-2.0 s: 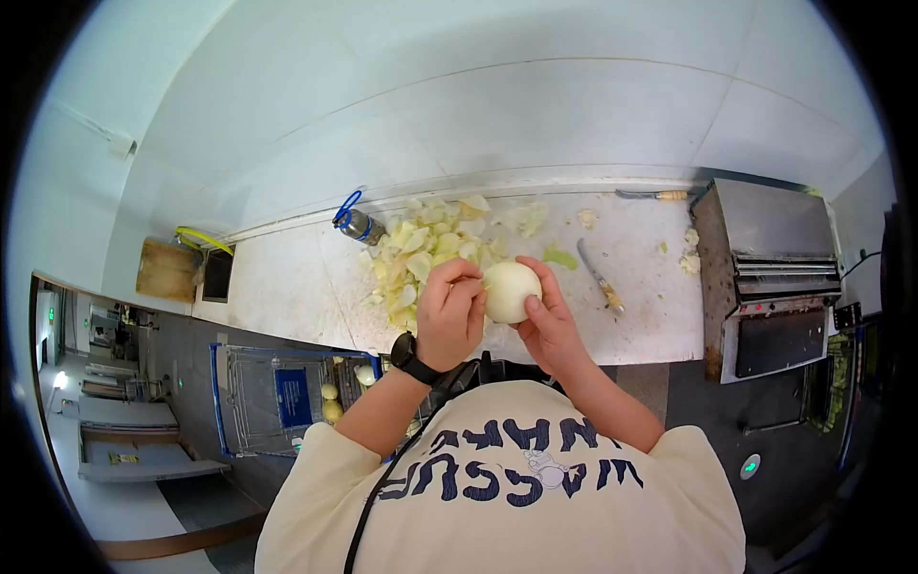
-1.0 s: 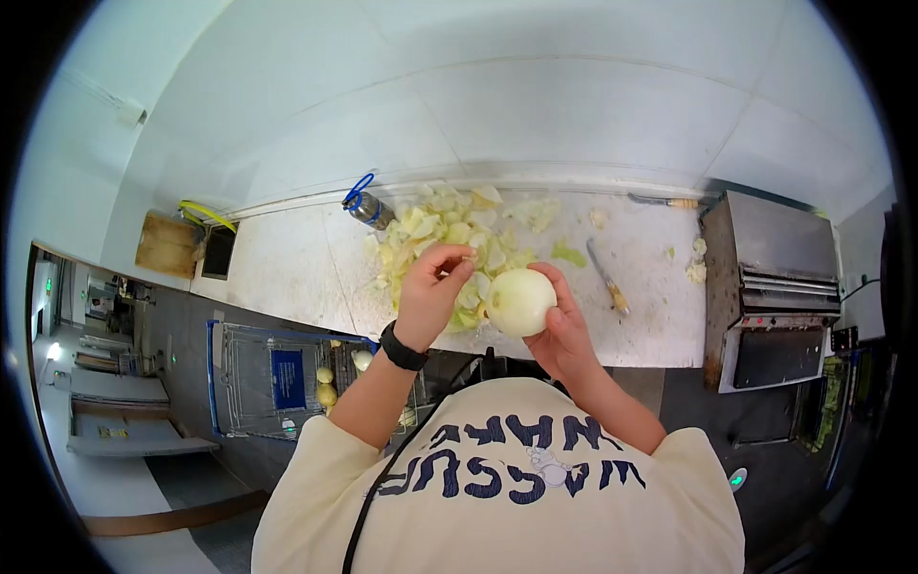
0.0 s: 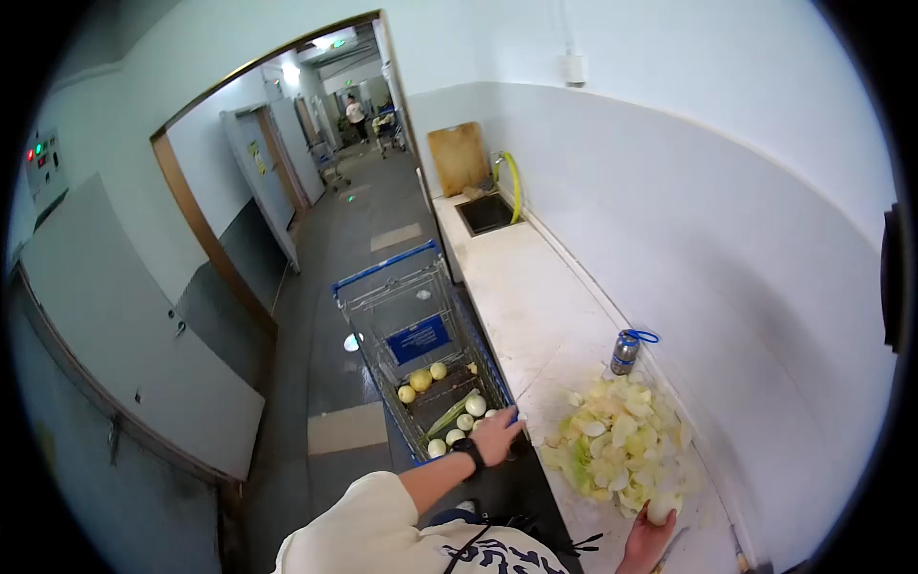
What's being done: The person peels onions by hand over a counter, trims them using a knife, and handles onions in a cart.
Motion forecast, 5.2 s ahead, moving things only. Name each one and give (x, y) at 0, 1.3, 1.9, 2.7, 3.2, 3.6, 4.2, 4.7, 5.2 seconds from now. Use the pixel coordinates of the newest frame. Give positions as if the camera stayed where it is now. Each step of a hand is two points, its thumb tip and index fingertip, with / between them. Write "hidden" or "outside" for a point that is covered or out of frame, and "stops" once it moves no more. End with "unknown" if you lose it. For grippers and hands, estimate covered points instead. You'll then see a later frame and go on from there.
peeled white onion: (663, 508) (450, 414) (462, 418) (462, 418) (462, 418) (462, 418) hidden hidden hidden
small peeled white onion: hidden (464, 412) (438, 422) (436, 425) (436, 425) (436, 425) hidden hidden hidden
yellow onion: (438, 370) (438, 370) (438, 370) (438, 370) (436, 370) (427, 353) (451, 377) (626, 518) (649, 506)
left hand: (503, 440)/(523, 419) (386, 390)/(374, 378) (391, 391)/(374, 379) (390, 392)/(374, 379) (390, 396)/(375, 379) (393, 394)/(375, 381) (432, 396)/(438, 352) (617, 516)/(626, 508) (658, 494)/(654, 488)
right hand: (675, 509)/(669, 499) (442, 412)/(444, 406) (443, 429)/(436, 418) (438, 407)/(433, 401) (434, 376)/(435, 360) (434, 340)/(419, 348) (442, 394)/(475, 363) (610, 536)/(658, 492) (643, 516)/(673, 486)

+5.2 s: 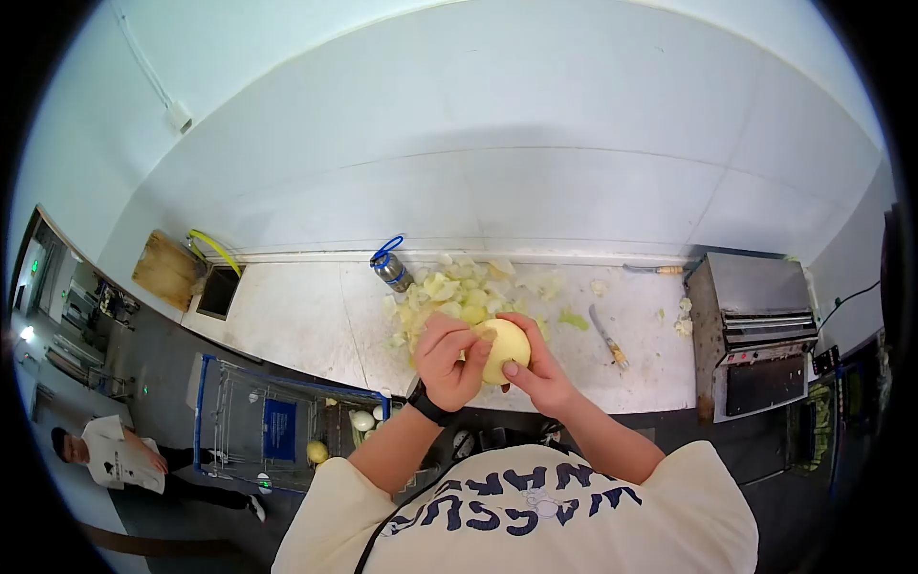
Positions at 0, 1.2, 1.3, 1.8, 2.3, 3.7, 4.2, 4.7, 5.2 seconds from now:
yellow onion: (501, 350) (348, 328) (353, 328) (385, 328) (368, 337) (385, 339) (419, 304) (428, 308) (393, 327)
left hand: (486, 339)/(477, 340) (354, 328)/(354, 328) (354, 331)/(356, 330) (388, 328)/(384, 332) (378, 351)/(377, 340) (394, 347)/(389, 347) (352, 298)/(360, 312) (407, 283)/(411, 272) (399, 325)/(396, 321)
right hand: (502, 364)/(500, 317) (374, 356)/(393, 310) (377, 356)/(396, 309) (398, 356)/(420, 308) (408, 350)/(403, 316) (424, 339)/(411, 325) (463, 320)/(457, 284) (440, 336)/(471, 283) (415, 345)/(428, 298)

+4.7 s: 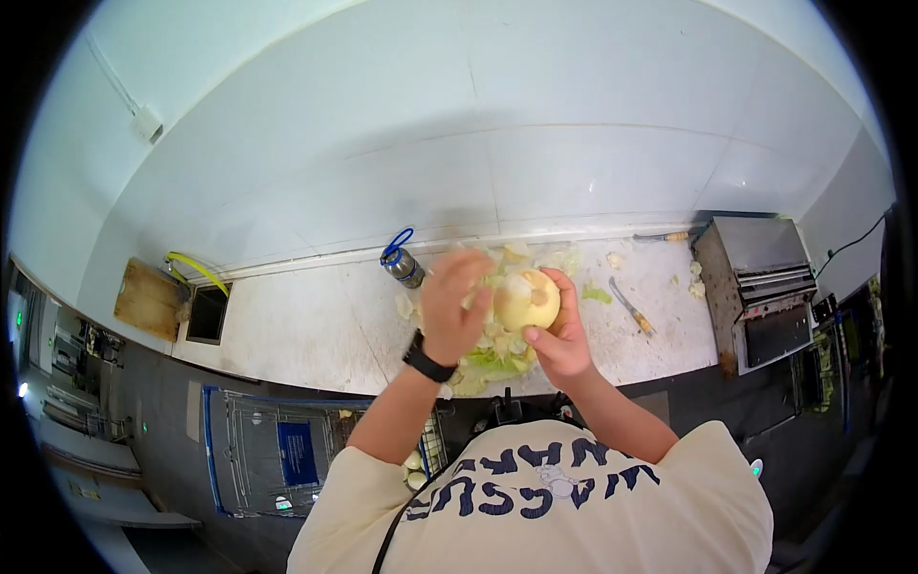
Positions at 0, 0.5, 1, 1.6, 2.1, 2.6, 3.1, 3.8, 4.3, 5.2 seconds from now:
yellow onion: (526, 301) (507, 328) (513, 326) (513, 329) (509, 335) (524, 311) (540, 295) (522, 346) (518, 351) (512, 335)
left hand: (484, 276)/(484, 264) (496, 326)/(484, 322) (493, 305)/(484, 316) (495, 317)/(478, 327) (488, 346)/(483, 343) (476, 348)/(466, 356) (420, 244)/(415, 245) (516, 353)/(503, 329) (501, 360)/(494, 344) (493, 337)/(488, 331)
right hand: (523, 331)/(544, 268) (505, 346)/(504, 290) (506, 342)/(514, 289) (502, 351)/(516, 294) (523, 341)/(512, 298) (567, 297)/(516, 294) (576, 291)/(531, 280) (549, 320)/(509, 309) (549, 318)/(500, 315) (523, 316)/(503, 301)

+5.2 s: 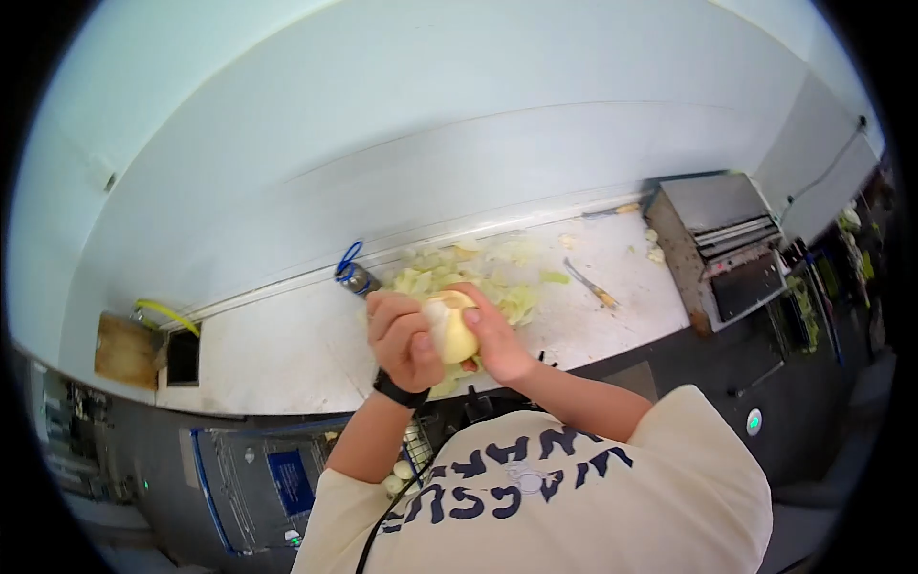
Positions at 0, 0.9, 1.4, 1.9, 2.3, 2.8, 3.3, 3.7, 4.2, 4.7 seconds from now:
yellow onion: (452, 326) (422, 335) (431, 345) (452, 336) (457, 319) (421, 317) (374, 285) (385, 301) (384, 308) (396, 311)
left hand: (429, 329)/(426, 325) (409, 349)/(402, 326) (411, 354)/(408, 342) (435, 345)/(426, 330) (448, 319)/(437, 322) (400, 324)/(390, 324) (354, 290)/(338, 282) (360, 312)/(355, 300) (370, 316)/(365, 318) (338, 328)/(349, 330)
right hand: (460, 306)/(442, 295) (441, 301)/(415, 323) (450, 309)/(426, 338) (471, 303)/(438, 324) (458, 285)/(439, 318) (444, 276)/(405, 310) (411, 256)/(376, 270) (418, 264)/(383, 278) (403, 277)/(378, 283) (415, 265)/(376, 288)

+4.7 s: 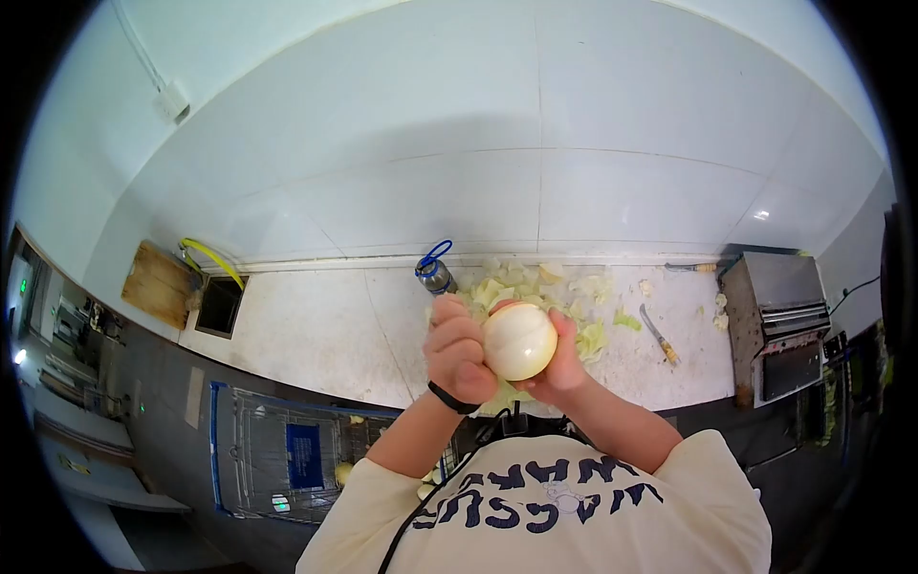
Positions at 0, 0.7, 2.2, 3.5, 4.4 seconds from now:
yellow onion: (519, 342) (526, 324) (530, 342) (510, 351) (507, 352)
left hand: (478, 359)/(475, 356) (520, 329)/(511, 319) (497, 340)/(491, 345) (496, 342)/(484, 345) (502, 347)/(484, 358)
right hand: (554, 301)/(500, 311) (535, 324)/(524, 291) (568, 313)/(516, 310) (523, 314)/(507, 297) (522, 326)/(504, 312)

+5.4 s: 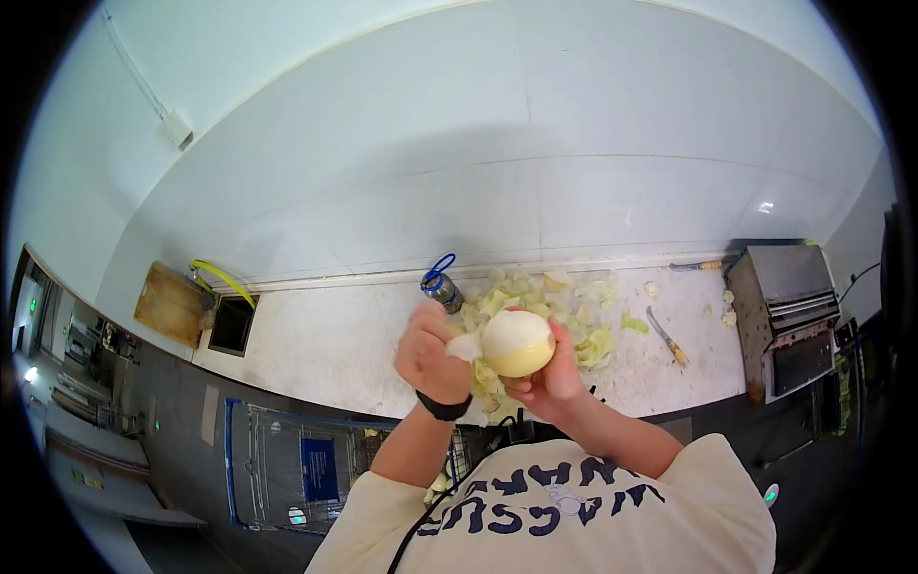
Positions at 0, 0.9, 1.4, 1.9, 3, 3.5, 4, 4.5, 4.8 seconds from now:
yellow onion: (518, 343) (537, 354) (536, 357) (528, 367) (551, 354) (548, 370) (545, 378) stops
left hand: (430, 335)/(447, 352) (541, 377)/(524, 359) (537, 364)/(522, 363) (515, 398)/(511, 381) (530, 365)/(532, 345) (539, 393)/(532, 372) (539, 392)/(527, 383) (536, 388)/(524, 389) (536, 399)/(518, 396)
right hand: (549, 318)/(507, 316) (553, 323)/(519, 330) (554, 325)/(524, 334) (551, 329)/(517, 337) (578, 316)/(539, 326) (563, 325)/(535, 347) (557, 327)/(533, 362) (559, 328)/(527, 353) (556, 332)/(521, 351)

